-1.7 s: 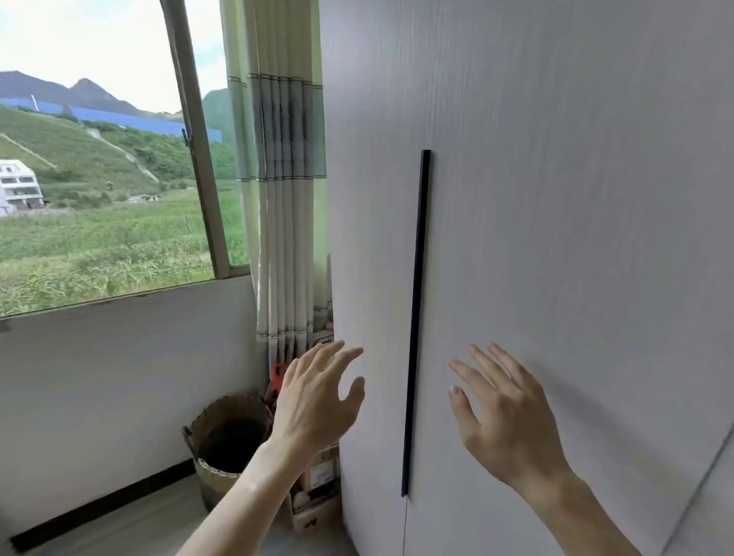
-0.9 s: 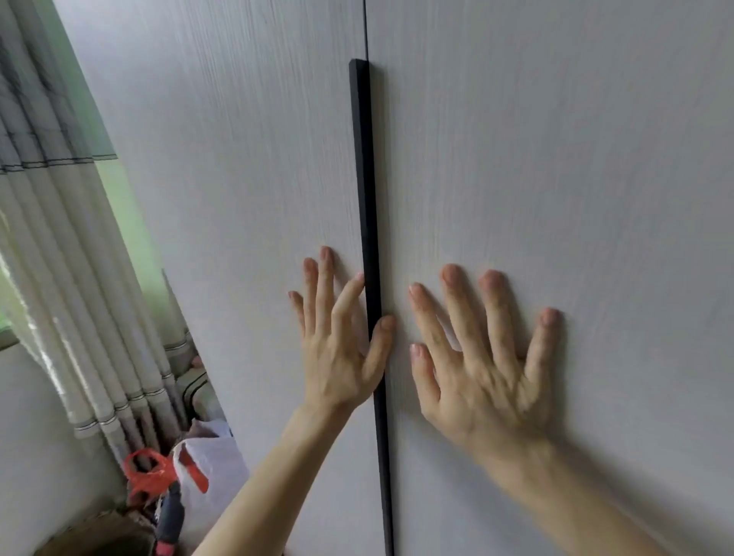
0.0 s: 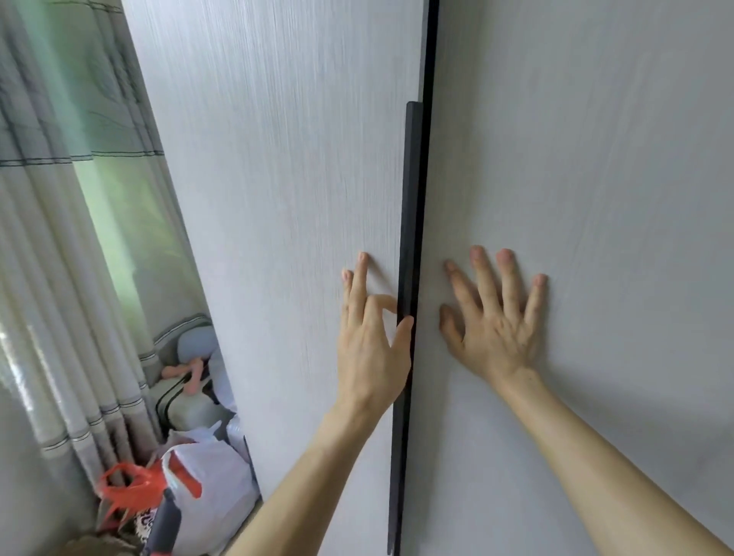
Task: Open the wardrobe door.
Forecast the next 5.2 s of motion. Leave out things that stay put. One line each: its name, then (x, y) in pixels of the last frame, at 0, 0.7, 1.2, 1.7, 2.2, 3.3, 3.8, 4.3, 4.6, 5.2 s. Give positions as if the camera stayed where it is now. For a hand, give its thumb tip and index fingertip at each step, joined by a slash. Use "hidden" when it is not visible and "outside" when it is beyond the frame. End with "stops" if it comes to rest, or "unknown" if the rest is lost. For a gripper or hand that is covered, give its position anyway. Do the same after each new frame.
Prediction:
wardrobe door with long black handle: (300, 264) (158, 330) (103, 292) (95, 285) stops
plain wardrobe door without handle: (579, 264) (579, 264) (579, 264) (579, 264) (579, 264) (638, 336) outside outside outside outside
left hand: (406, 316)/(401, 314) (81, 484)/(68, 461) outside outside (402, 357)/(380, 300) (459, 463)/(450, 436) outside unknown
right hand: (448, 302)/(458, 258) outside/(150, 447) outside (99, 512)/(91, 437) (494, 325)/(512, 280) (538, 448)/(576, 387) outside outside outside outside

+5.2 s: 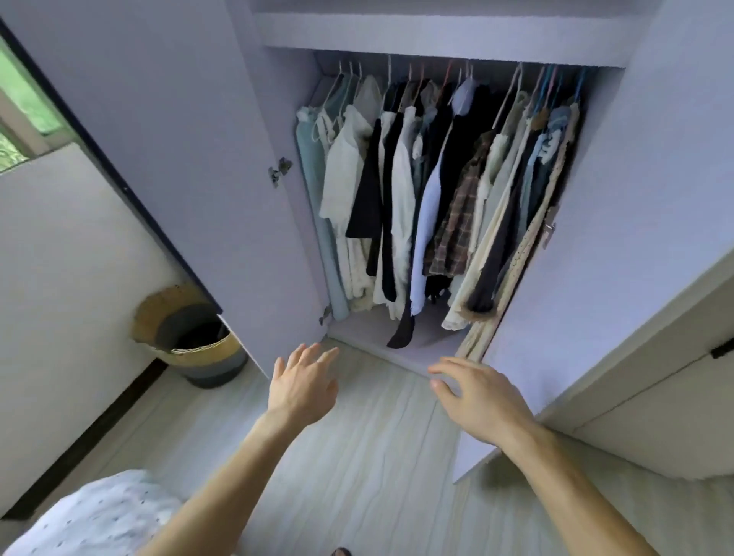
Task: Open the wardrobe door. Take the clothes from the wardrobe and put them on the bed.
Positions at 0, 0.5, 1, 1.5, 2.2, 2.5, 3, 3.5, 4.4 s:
light blue garment on purple hanger: (318, 206) (318, 206) (318, 206) (318, 206) (322, 188) (319, 178) (303, 189) (271, 262) (9, 550)
left hand: (336, 373)/(335, 339) (264, 257)/(259, 228) (274, 139)/(272, 114) (301, 109)/(290, 96) (314, 93)/(319, 100) (303, 76)/(310, 82) (276, 119)/(281, 124) (220, 211)/(223, 215) outside
right hand: (436, 374)/(426, 363) (330, 224)/(326, 208) (322, 88)/(325, 67) (332, 32)/outside (332, 34)/(330, 2) (332, 34)/(330, 3) (327, 50)/(329, 10) (243, 169)/(246, 171) outside

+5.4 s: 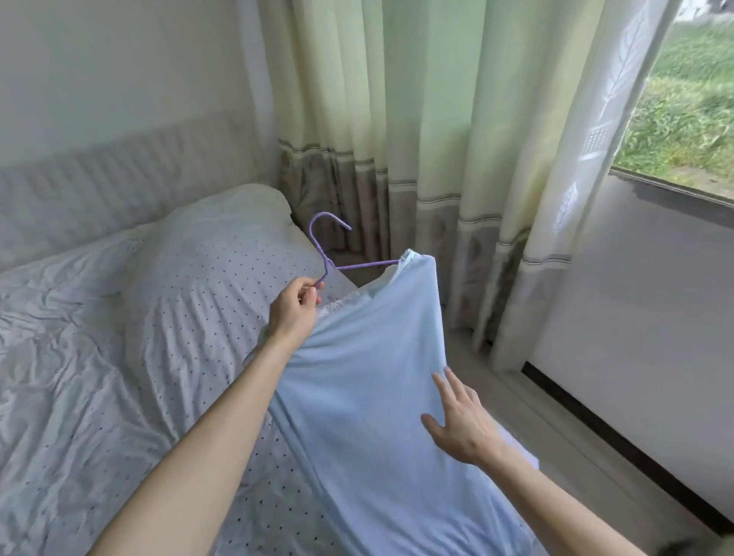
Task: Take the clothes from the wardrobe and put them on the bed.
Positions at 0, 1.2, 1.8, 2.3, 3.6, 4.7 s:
light blue garment on purple hanger: (384, 418) (372, 415) (393, 441) stops
left hand: (309, 288)/(320, 288) (337, 362)/(333, 346) (381, 408)/(387, 387) outside unknown
right hand: (423, 410)/(437, 368) (398, 471)/(416, 443) (456, 454)/(461, 439) outside unknown

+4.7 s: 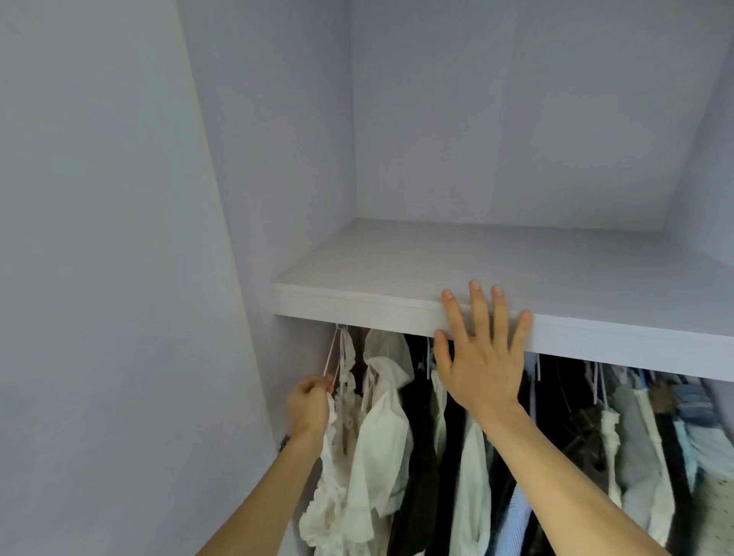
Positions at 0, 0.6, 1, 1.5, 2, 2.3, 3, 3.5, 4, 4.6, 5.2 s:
white ruffled floral dress on wire hanger: (329, 481) outside outside hidden hidden hidden hidden hidden hidden hidden hidden
left hand: (325, 385)/(335, 379) outside unknown
right hand: (442, 330)/(458, 286) (314, 529)/(331, 454) outside unknown

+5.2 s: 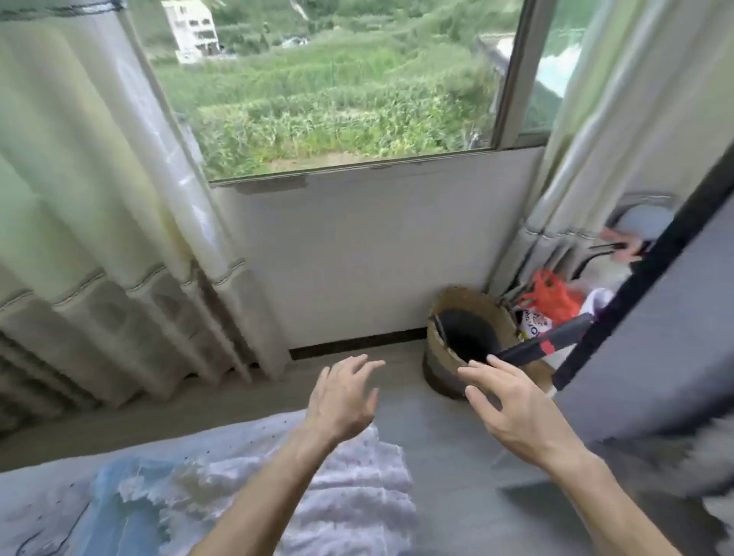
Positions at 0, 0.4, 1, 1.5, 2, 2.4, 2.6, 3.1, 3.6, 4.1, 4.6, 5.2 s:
cream strappy dress on white hanger: hidden hidden (729, 447) (729, 447) outside outside outside (721, 383) (701, 396) outside outside outside
left hand: (376, 385)/(382, 354) outside outside outside outside outside outside outside outside outside outside outside
right hand: (470, 388)/(458, 368) outside outside outside outside outside outside outside outside outside outside unknown

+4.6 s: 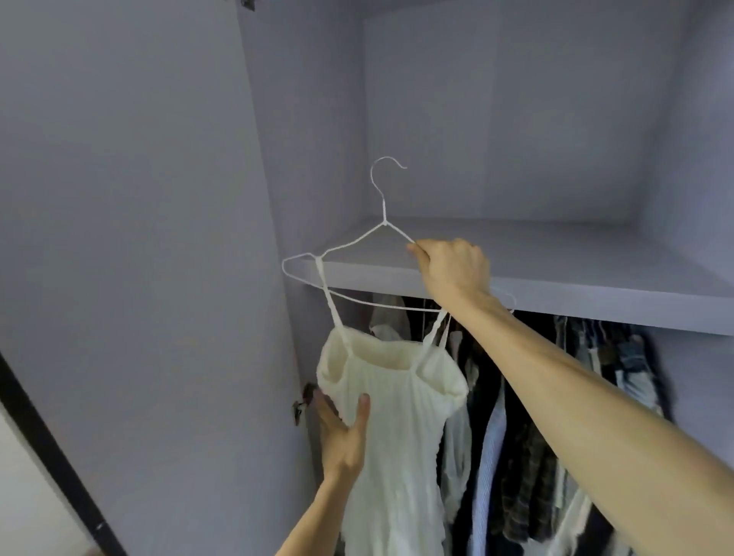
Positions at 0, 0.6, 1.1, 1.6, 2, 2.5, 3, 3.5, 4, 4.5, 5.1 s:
cream strappy dress on white hanger: (392, 436) (415, 425) (401, 450) (309, 514) outside outside outside outside hidden outside outside
left hand: (365, 391)/(320, 385) (418, 424)/(391, 417) (377, 399)/(385, 408) (292, 406)/(291, 404) outside unknown
right hand: (416, 240)/(419, 251) (489, 225)/(489, 247) (521, 276)/(521, 286) (422, 400)/(418, 407) (249, 531)/(250, 528) outside unknown

